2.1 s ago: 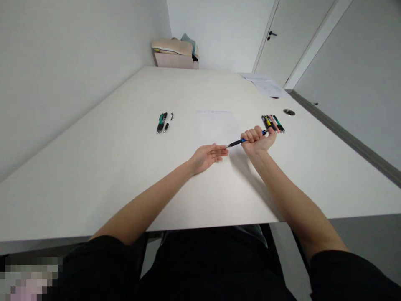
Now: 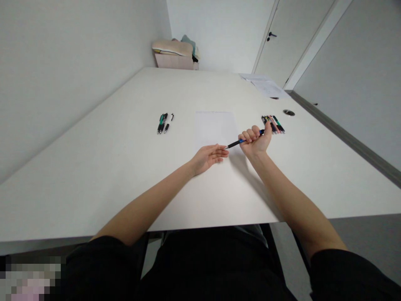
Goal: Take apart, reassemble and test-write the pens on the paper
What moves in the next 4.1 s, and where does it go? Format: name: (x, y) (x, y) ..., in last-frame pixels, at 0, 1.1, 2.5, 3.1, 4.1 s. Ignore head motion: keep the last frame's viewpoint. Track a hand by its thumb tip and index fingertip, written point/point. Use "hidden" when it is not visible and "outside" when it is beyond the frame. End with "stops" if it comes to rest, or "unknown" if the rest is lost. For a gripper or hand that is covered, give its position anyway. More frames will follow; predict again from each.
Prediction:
blue pen with black grip: (246, 140) (245, 136) hidden (230, 115) (230, 115)
left hand: (220, 145)/(226, 149) (213, 136)/(214, 134) (214, 167)/(214, 154) unknown
right hand: (271, 116)/(259, 137) (228, 133)/(229, 140) unknown

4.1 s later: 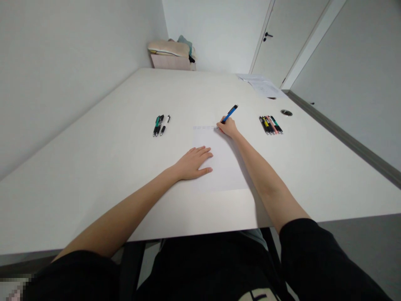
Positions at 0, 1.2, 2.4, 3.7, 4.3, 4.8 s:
blue pen with black grip: (227, 116) (228, 116) (235, 114) (237, 135) stops
right hand: (220, 124)/(220, 126) (221, 124)/(221, 125) (223, 121)/(225, 121) (219, 138)/(225, 141) (218, 137)/(225, 141) (217, 134)/(221, 139)

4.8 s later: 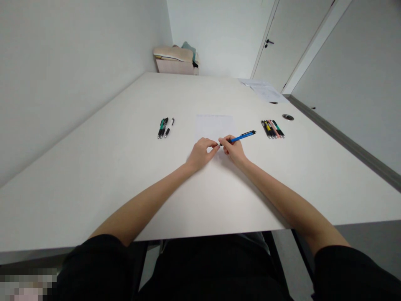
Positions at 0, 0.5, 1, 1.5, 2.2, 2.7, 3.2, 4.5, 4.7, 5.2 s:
blue pen with black grip: (237, 139) (237, 141) (244, 139) (245, 139) (236, 130) (235, 122) (262, 128) stops
left hand: (218, 147)/(217, 148) (223, 151)/(222, 154) (213, 141)/(224, 146) (213, 141)/(225, 147) (227, 151)/(223, 152) (224, 149)/(224, 147) (224, 151)/(224, 149) (223, 154)/(219, 158) (207, 141)/(207, 143) (170, 133)/(165, 130)
right hand: (220, 137)/(225, 142) (262, 123)/(246, 134) (265, 127)/(256, 138) (268, 128)/(256, 139) (232, 131)/(229, 127) (232, 131)/(231, 124) (263, 133)/(262, 131) (232, 150)/(240, 156) stops

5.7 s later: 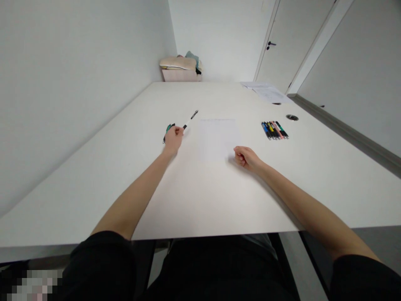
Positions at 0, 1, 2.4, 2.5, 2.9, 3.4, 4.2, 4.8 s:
white pen barrel with black clip: (189, 122) (229, 152) (227, 153) (227, 153) (228, 152) stops
black rubber pen grip: (185, 127) (221, 152) (220, 153) (219, 153) (221, 152) stops
left hand: (182, 130)/(183, 132) (216, 155)/(214, 154) (214, 152)/(214, 156) (212, 151)/(213, 157) (214, 154)/(215, 152) (213, 153)/(214, 150) (215, 155)/(215, 153) (210, 149)/(211, 155)
right hand: (233, 149)/(240, 154) (230, 154)/(229, 151) (226, 155)/(225, 152) (225, 155)/(224, 152) (227, 153)/(227, 151) stops

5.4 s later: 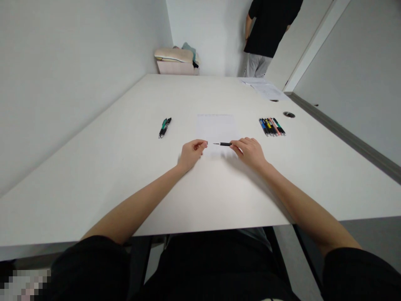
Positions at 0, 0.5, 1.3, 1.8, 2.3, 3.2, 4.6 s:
white pen barrel with black clip: (232, 145) (234, 144) (234, 144) (231, 147) (228, 151) (241, 150) (248, 148)
black rubber pen grip: (225, 144) (226, 143) (227, 143) (224, 147) (220, 151) (228, 152) (237, 147)
small metal pen tip cone: (206, 145) (199, 147) (193, 155) hidden hidden hidden (193, 155)
small pen spring: hidden hidden hidden hidden hidden (216, 151) (202, 157)
thin pen ink refill: (217, 144) (218, 143) (219, 143) (215, 147) (217, 148) (221, 151) (226, 146)
left hand: (206, 143)/(207, 144) (199, 149)/(199, 147) (192, 159)/(197, 157) (202, 149)/(204, 147) (214, 152)/(214, 153) (215, 153)/(214, 152) (199, 157)/(199, 157)
right hand: (231, 146)/(230, 144) (232, 146)/(232, 144) (233, 146)/(232, 144) (230, 148)/(229, 147) (226, 153)/(221, 149) (224, 153)/(223, 152) (234, 147)/(232, 148)

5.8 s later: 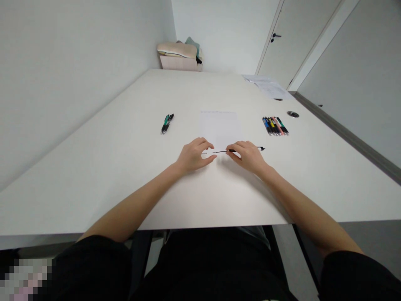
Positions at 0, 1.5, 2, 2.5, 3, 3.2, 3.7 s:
white pen barrel with black clip: (246, 150) (254, 146) (246, 149) (236, 156) (234, 149) (241, 145) (256, 140)
black rubber pen grip: (232, 150) (242, 145) (236, 148) (226, 153) (220, 149) (217, 147) (243, 153)
left hand: (215, 155)/(212, 150) (213, 152)/(213, 154) (218, 154)/(217, 151) (222, 155)/(221, 152) (216, 151)/(216, 150) (214, 150)/(213, 149) (241, 154)/(238, 153)
right hand: (227, 153)/(227, 151) (241, 147)/(235, 144) (238, 150)/(232, 141) (229, 157)/(225, 149) (237, 151)/(234, 149) (243, 147)/(241, 146) (255, 143)/(255, 141)

